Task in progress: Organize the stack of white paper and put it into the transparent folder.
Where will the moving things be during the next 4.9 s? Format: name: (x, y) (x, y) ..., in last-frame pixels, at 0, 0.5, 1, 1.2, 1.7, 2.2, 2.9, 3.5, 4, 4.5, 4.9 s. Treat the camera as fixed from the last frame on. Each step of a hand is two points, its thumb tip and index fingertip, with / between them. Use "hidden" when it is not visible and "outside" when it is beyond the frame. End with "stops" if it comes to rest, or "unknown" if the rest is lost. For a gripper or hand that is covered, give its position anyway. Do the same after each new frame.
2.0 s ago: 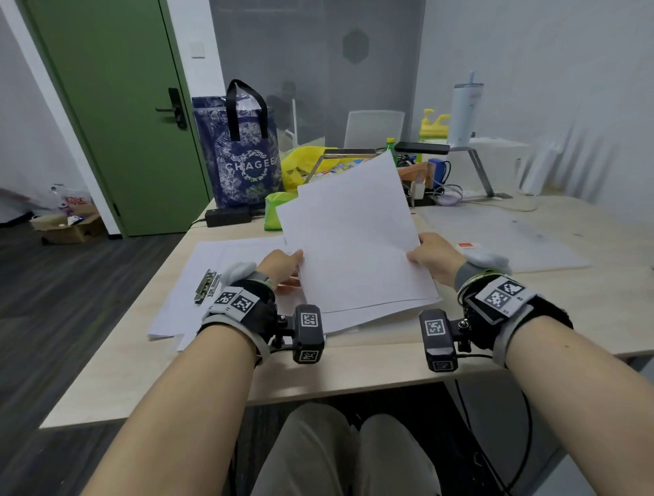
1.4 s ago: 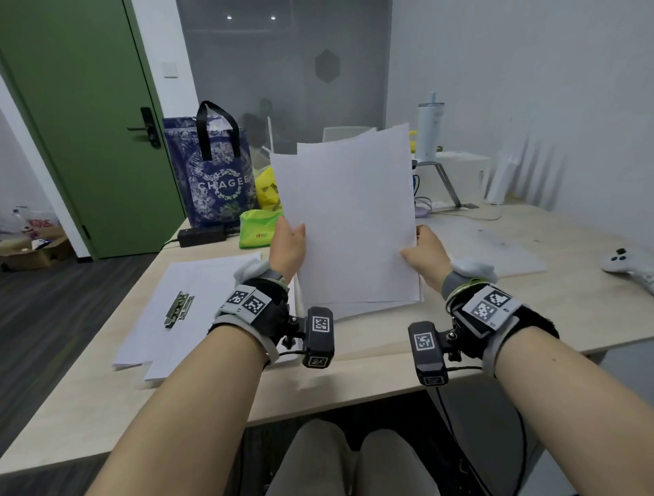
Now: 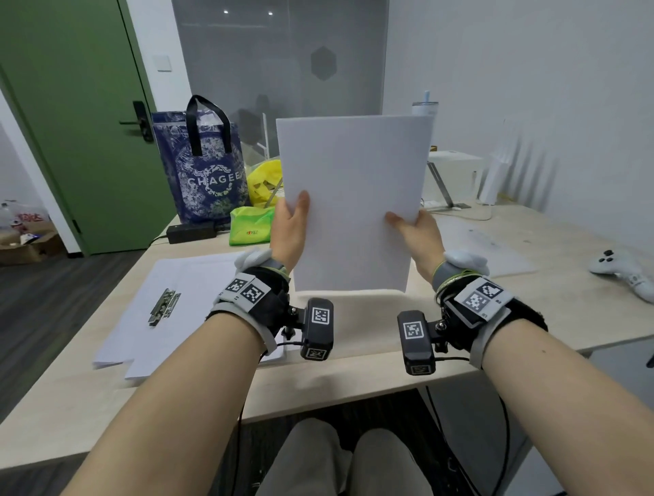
stack of white paper: (353, 205) (354, 210) (354, 225) (359, 239) (359, 281) (361, 295) (358, 293) (356, 293) (349, 287) stops
left hand: (307, 186)/(305, 199) (311, 218)/(302, 223) (304, 233)/(291, 192) (309, 239)/(308, 202) (318, 274)/(313, 252) (318, 290)/(312, 271) (322, 291)/(314, 273) (315, 294)/(313, 265) stops
right hand: (388, 213)/(390, 208) (390, 235)/(391, 228) (399, 229)/(400, 216) (405, 236)/(406, 219) (408, 276)/(401, 256) (413, 286)/(403, 271) (393, 294)/(401, 271) (393, 294)/(401, 280) (362, 256)/(370, 244) (349, 237)/(352, 232) (328, 240)/(331, 228)

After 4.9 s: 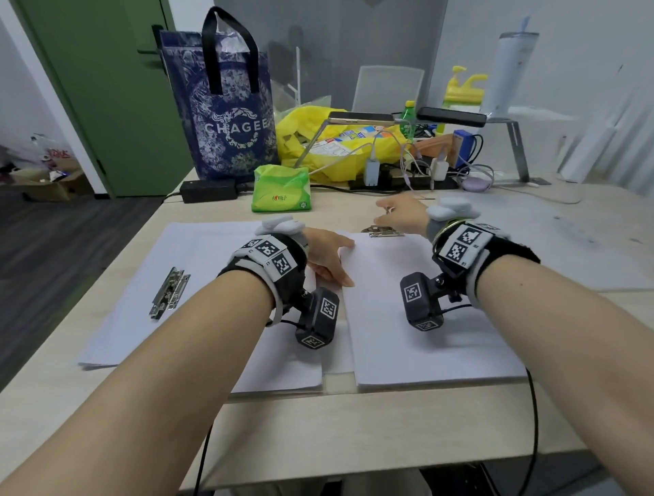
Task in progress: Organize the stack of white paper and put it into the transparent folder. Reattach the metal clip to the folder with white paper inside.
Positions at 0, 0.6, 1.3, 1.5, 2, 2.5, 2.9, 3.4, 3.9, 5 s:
transparent clip folder with white sheets: (333, 302) (333, 302) (333, 302) (333, 302) (333, 302) (333, 302) (330, 298) (337, 286) (341, 282) (417, 260)
left hand: (350, 287)/(352, 249) (354, 286)/(351, 251) (353, 288)/(348, 252) (353, 289)/(347, 248) (343, 276)/(327, 275) (238, 281)/(219, 268) (220, 271)/(186, 264) (210, 267)/(188, 274) (220, 246)/(208, 229) (515, 205)/(437, 188)
right hand: (376, 221)/(379, 203) (374, 230)/(368, 226) (377, 233)/(370, 227) (380, 248)/(366, 229) (387, 262)/(382, 234) (373, 299)/(370, 273) (351, 346)/(345, 303) (366, 347)/(371, 289) (342, 325)/(352, 273) (476, 193)/(446, 179)

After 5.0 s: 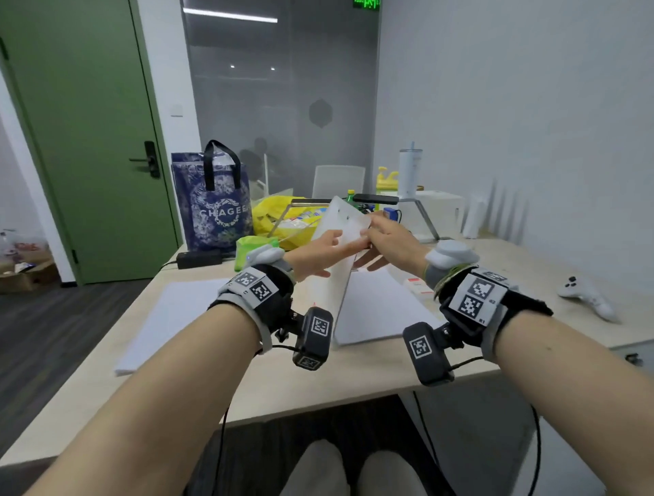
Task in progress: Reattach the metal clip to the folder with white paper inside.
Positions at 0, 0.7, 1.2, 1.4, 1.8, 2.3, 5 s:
transparent clip folder with white sheets: (347, 278) (367, 284) (359, 294) (356, 302) (354, 305) (352, 299) (361, 284)
transparent clip folder: (460, 274) (460, 274) (460, 274) (460, 274) (460, 274) (460, 274) (414, 254)
left hand: (373, 234)/(351, 235) (348, 325)/(357, 277) (310, 326)/(322, 301) (308, 340)/(323, 304) (316, 312)/(303, 318) (319, 297)/(302, 306) (336, 299)/(328, 299)
right hand: (362, 232)/(350, 228) (405, 266)/(405, 260) (402, 302)/(411, 296) (405, 314)/(417, 313) (400, 322)/(413, 312) (391, 323)/(398, 307) (435, 273)/(434, 264)

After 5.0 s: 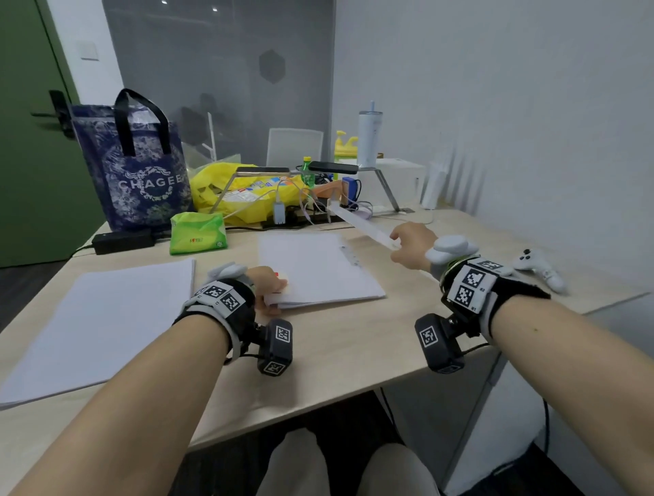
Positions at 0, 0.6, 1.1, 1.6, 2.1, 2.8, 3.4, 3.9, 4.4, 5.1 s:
transparent clip folder with white sheets: (315, 267) (354, 279) (359, 289) (359, 289) (358, 269) (371, 256) (385, 245) (389, 258) stops
transparent clip folder: (373, 229) (360, 255) (358, 261) (331, 253) (269, 237) (284, 236) (283, 239) (316, 231) (375, 258) (383, 259)
left hand: (287, 285)/(278, 284) (340, 267)/(333, 282) (343, 274)/(344, 284) (300, 268)/(292, 278) (224, 247)/(226, 244) (240, 247)/(241, 240) (234, 239)/(239, 241) (268, 241)/(270, 236) (328, 256)/(324, 254) (348, 296)/(333, 294)
right hand: (396, 253)/(394, 241) (381, 281)/(380, 268) (363, 284)/(363, 286) (357, 286)/(354, 293) (328, 326)/(337, 295) (357, 290)/(364, 272) (373, 281)/(383, 265) (388, 258)/(393, 265) (417, 277)/(438, 281) (438, 249)/(447, 237)

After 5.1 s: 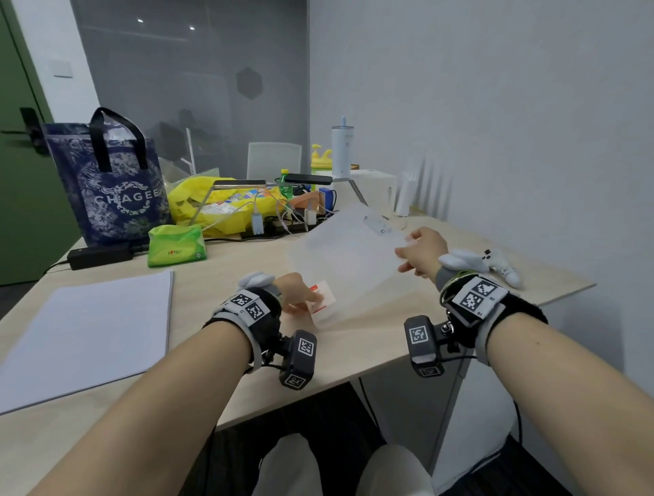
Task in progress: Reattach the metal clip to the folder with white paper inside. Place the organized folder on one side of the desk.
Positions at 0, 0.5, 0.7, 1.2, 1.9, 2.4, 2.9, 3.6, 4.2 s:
transparent clip folder: (353, 261) (320, 247) (302, 262) (287, 291) (268, 300) (260, 301) stops
left hand: (322, 297)/(307, 296) (316, 284)/(314, 292) (293, 254)/(297, 270) (192, 222)/(209, 249) (171, 307)/(158, 311) (142, 334)/(118, 336) (139, 331)/(127, 334) (124, 342)/(114, 339) (129, 343)/(116, 341)
right hand: (402, 249)/(410, 238) (340, 205)/(343, 192) (295, 186)/(295, 205) (250, 215)/(244, 248) (250, 287)/(257, 286) (247, 333)/(241, 303) (246, 332)/(234, 305) (236, 332)/(247, 321) (234, 331)/(247, 320)

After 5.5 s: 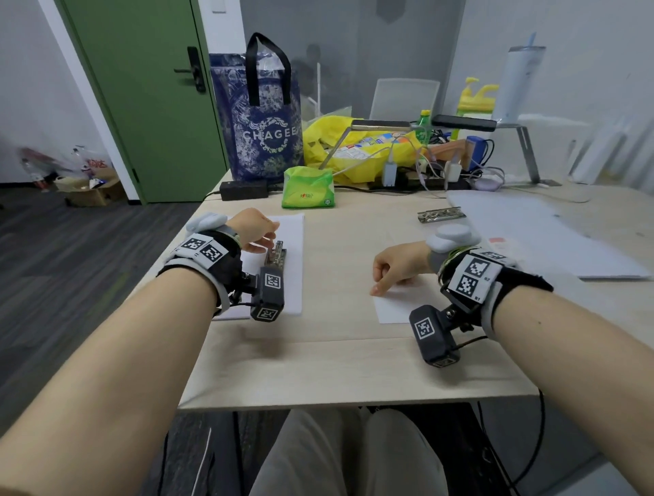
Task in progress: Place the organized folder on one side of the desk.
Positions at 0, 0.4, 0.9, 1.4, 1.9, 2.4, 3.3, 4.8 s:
left hand: (279, 222)/(277, 233) (287, 230)/(277, 236) (393, 240)/(385, 243) (424, 248)/(416, 227) (423, 255)/(417, 228) (422, 253)/(412, 226) (422, 254)/(411, 226) (351, 237)/(337, 219)
right hand: (370, 296)/(380, 286) (379, 299)/(384, 285) (418, 245)/(417, 245) (432, 234)/(429, 216) (417, 236)/(421, 216) (415, 234)/(423, 213) (416, 236)/(420, 212) (405, 251)/(399, 235)

